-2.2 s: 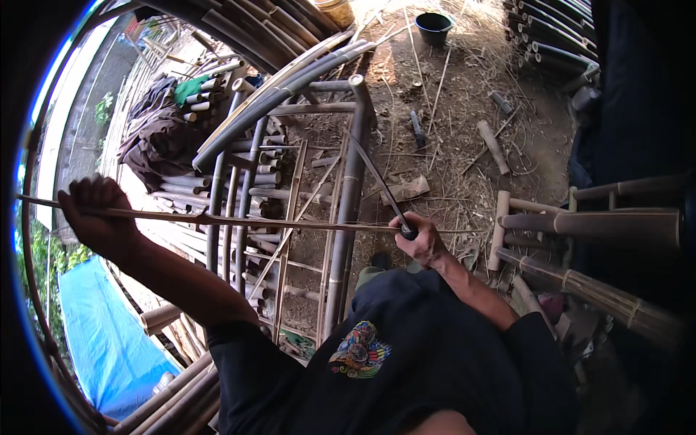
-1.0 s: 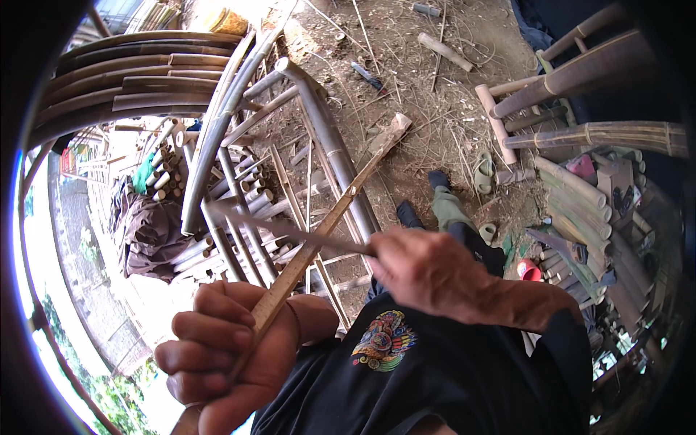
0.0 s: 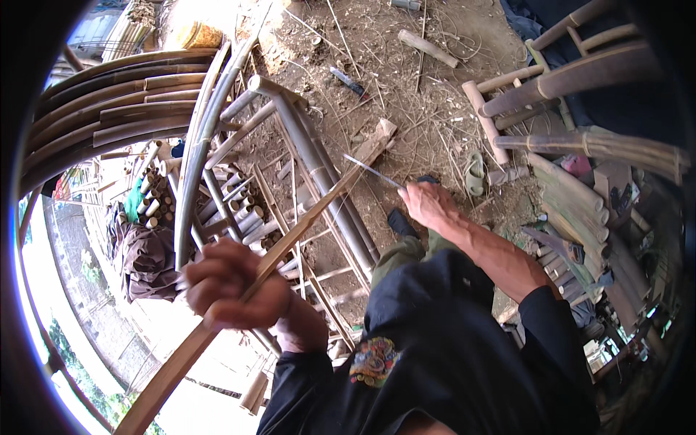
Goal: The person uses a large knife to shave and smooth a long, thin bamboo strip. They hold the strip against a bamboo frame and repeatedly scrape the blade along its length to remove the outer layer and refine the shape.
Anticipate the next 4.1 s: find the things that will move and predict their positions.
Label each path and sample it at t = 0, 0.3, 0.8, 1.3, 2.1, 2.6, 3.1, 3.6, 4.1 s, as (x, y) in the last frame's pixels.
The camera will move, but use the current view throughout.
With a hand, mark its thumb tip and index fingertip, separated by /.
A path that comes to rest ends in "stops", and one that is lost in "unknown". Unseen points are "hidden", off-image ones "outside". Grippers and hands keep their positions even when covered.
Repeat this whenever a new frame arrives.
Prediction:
large knife with wooden handle: (385, 178) (340, 174) (354, 158) (387, 154) (361, 172) (388, 148) (374, 94) (316, 324) (296, 334)
long thin bamboo strip: (281, 250) (324, 171) (333, 154) (337, 152) (346, 181) (331, 194) (359, 190) (284, 302) (274, 323)
left hand: (202, 316)/(231, 286) (283, 197)/(301, 202) (280, 190)/(299, 191) (265, 194)/(289, 190) (284, 197)/(295, 192) (245, 269)/(258, 252) (359, 311)/(342, 299) (343, 355)/(343, 338) (349, 370)/(343, 357)
right hand: (399, 190)/(410, 191) (358, 181)/(369, 178) (371, 165)/(381, 163) (397, 159)/(405, 161) (379, 161)/(385, 163) (384, 140)/(380, 151) (352, 106)/(355, 114) (338, 340)/(343, 304) (323, 355)/(334, 322)

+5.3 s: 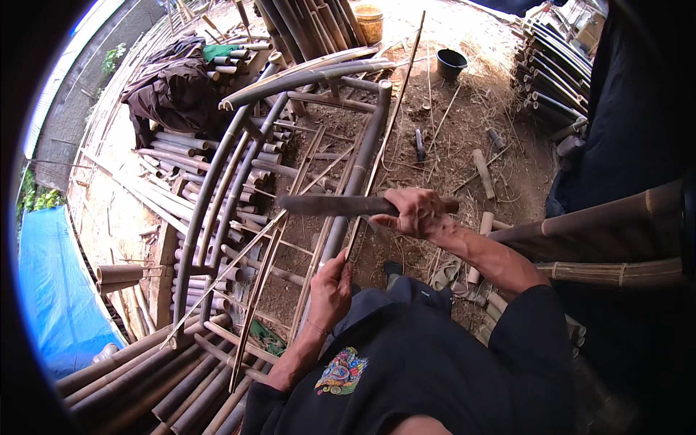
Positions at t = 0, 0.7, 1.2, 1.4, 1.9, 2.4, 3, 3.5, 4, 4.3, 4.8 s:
large knife with wooden handle: (364, 206) (436, 105) (475, 77) (455, 115) (486, 63) (368, 182) (385, 176) (431, 112) (484, 80) (501, 74) (571, 72)
long thin bamboo strip: (381, 152) (407, 176) (421, 184) (418, 185) (383, 138) (397, 108) (405, 126) (412, 155) (426, 174) (431, 178) (429, 192)
left hand: (349, 267)/(348, 252) (341, 315)/(342, 300) (311, 338)/(315, 323) (315, 338)/(319, 323) (340, 275)/(342, 259) (362, 234)/(366, 218) (362, 268)/(363, 251) (351, 301)/(355, 284) (328, 339)/(336, 327) (326, 341)/(333, 330) (314, 358)/(322, 353)
right hand: (380, 204)/(400, 192) (444, 126)/(457, 137) (481, 115)/(487, 118) (476, 114)/(486, 116) (499, 91)/(502, 103) (393, 199)/(408, 190) (409, 194)/(418, 185) (442, 148)/(449, 158) (497, 109)/(500, 114) (509, 103)/(512, 111) (570, 75)/(569, 95)

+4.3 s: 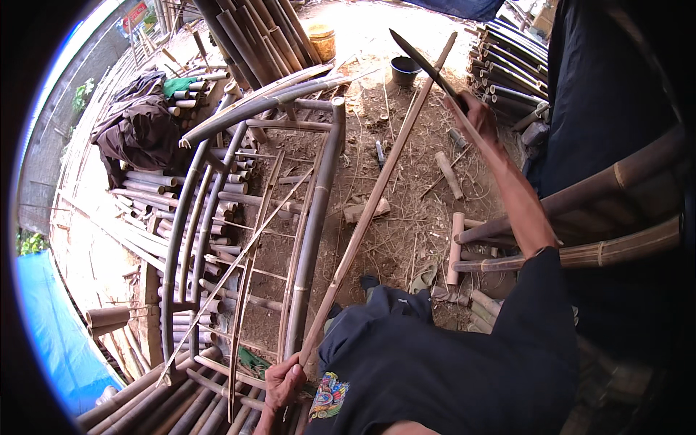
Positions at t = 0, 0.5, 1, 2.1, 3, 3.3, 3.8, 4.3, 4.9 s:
large knife with wooden handle: (435, 75) (514, 58) (320, 224) (459, 82) (357, 188) (412, 117) (475, 112) (379, 130) (356, 157)
long thin bamboo strip: (377, 194) (380, 207) (339, 126) (379, 219) (378, 156) (384, 187) (395, 212) (354, 207) (345, 212)
left hand: (296, 364)/(304, 353) (290, 381)/(299, 376) (304, 258)/(317, 241) (278, 388)/(295, 378) (334, 292)/(341, 289) (323, 339)/(328, 328) (297, 372)/(300, 372) (343, 233)/(355, 229) (334, 253)/(348, 260)
right hand: (445, 103)/(453, 110) (513, 61)/(516, 82) (338, 227)/(360, 203) (468, 96)/(477, 106) (375, 197)/(394, 190) (420, 142)/(433, 150) (482, 104)/(465, 112) (374, 155)/(381, 166) (370, 188)/(387, 179)

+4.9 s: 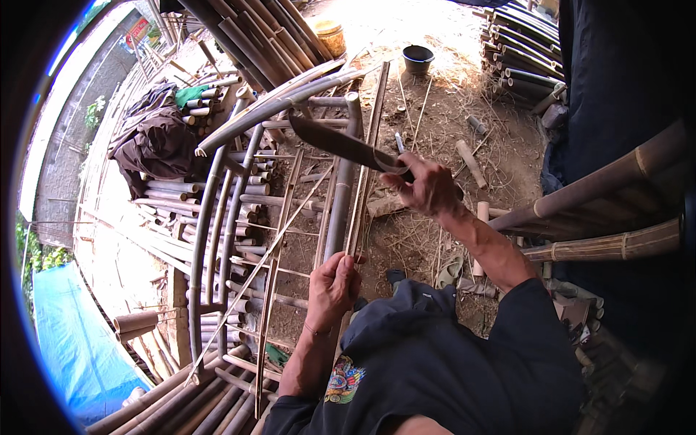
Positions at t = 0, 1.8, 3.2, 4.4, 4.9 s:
large knife with wooden handle: (368, 156) (425, 130) (381, 113) (309, 120) (377, 68)
long thin bamboo strip: (359, 212) (400, 199) (344, 163) hidden (305, 157)
left hand: (349, 255)/(364, 261) (390, 240)/(388, 227) (324, 190)/(327, 183) unknown
right hand: (383, 187)/(402, 175) (438, 148)/(443, 153) (379, 140)/(405, 147) (299, 124)/(288, 147) (361, 67)/(361, 74)

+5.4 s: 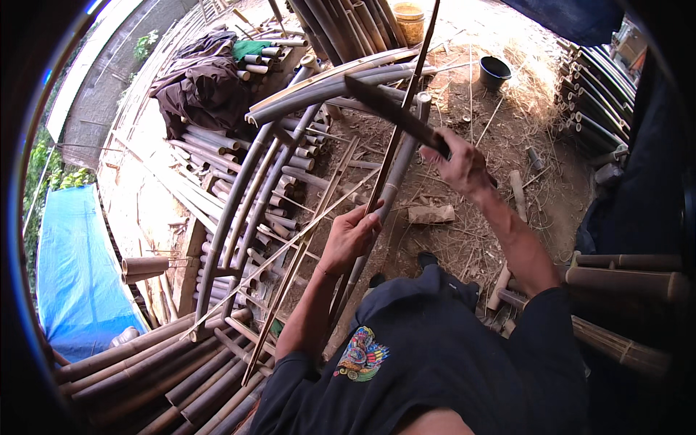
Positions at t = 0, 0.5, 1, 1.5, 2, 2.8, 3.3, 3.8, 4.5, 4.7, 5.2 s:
large knife with wooden handle: (413, 126) (404, 172) (403, 185) (476, 116) (558, 84) (368, 218) (355, 227) (393, 185) (421, 167) (458, 146) (512, 115)
long thin bamboo strip: (385, 169) (386, 189) (392, 199) (411, 198) (431, 213) (389, 175) (382, 191) (374, 192) (398, 206) (418, 209) (429, 210)
left hand: (374, 213)/(384, 209) (370, 235)/(374, 225) (358, 264)/(361, 249) (326, 300)/(329, 288) (297, 323)/(298, 322) (360, 217)/(373, 221) (356, 232)/(368, 235) (350, 235)/(365, 225) (359, 270)/(370, 258) (362, 288)/(372, 275) (347, 314)/(356, 303)
right hand: (422, 150)/(438, 146) (409, 193)/(434, 192) (420, 198)/(442, 197) (486, 142)/(498, 155) (562, 110)/(570, 124) (376, 238)/(406, 223) (361, 247)/(393, 233) (392, 210)/(414, 213) (427, 196)/(443, 199) (465, 174)/(478, 181) (516, 140)/(518, 152)

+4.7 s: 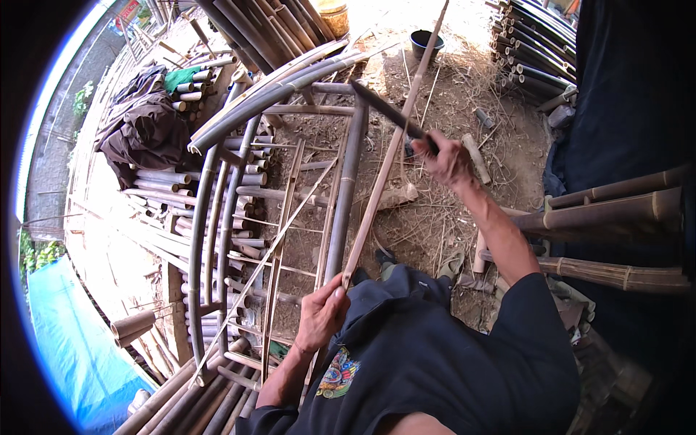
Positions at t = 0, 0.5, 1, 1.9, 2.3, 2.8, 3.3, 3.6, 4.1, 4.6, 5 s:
large knife with wooden handle: (402, 122) (451, 79) (351, 199) (376, 170) (452, 90) (456, 97) (401, 136) (477, 116) (505, 166) (410, 139) (375, 156)
long thin bamboo strip: (376, 196) (389, 193) (364, 162) (376, 182) (400, 193) (396, 188) (377, 185) (332, 163) (355, 181) (381, 196) (348, 179)
thin bamboo shaving: hidden hidden hidden hidden (407, 152) (407, 152) (439, 190) (457, 214) hidden hidden hidden
left hand: (342, 290)/(349, 274) (335, 320)/(341, 305) (336, 220)/(354, 210) (352, 244)/(366, 247) (342, 303)/(352, 304) (339, 312)/(342, 304) (355, 243)/(362, 225) (318, 224)/(324, 237) (333, 264)/(337, 278) (359, 269)/(368, 272) (345, 203)/(352, 201)
right hand: (416, 148)/(431, 152) (461, 102)/(465, 113) (364, 217)/(389, 199) (386, 190)/(411, 182) (459, 119)/(467, 133) (460, 121)/(464, 133) (393, 160)/(383, 165) (462, 128)/(451, 130) (496, 140)/(500, 145) (389, 152)/(393, 164) (378, 177)/(396, 164)

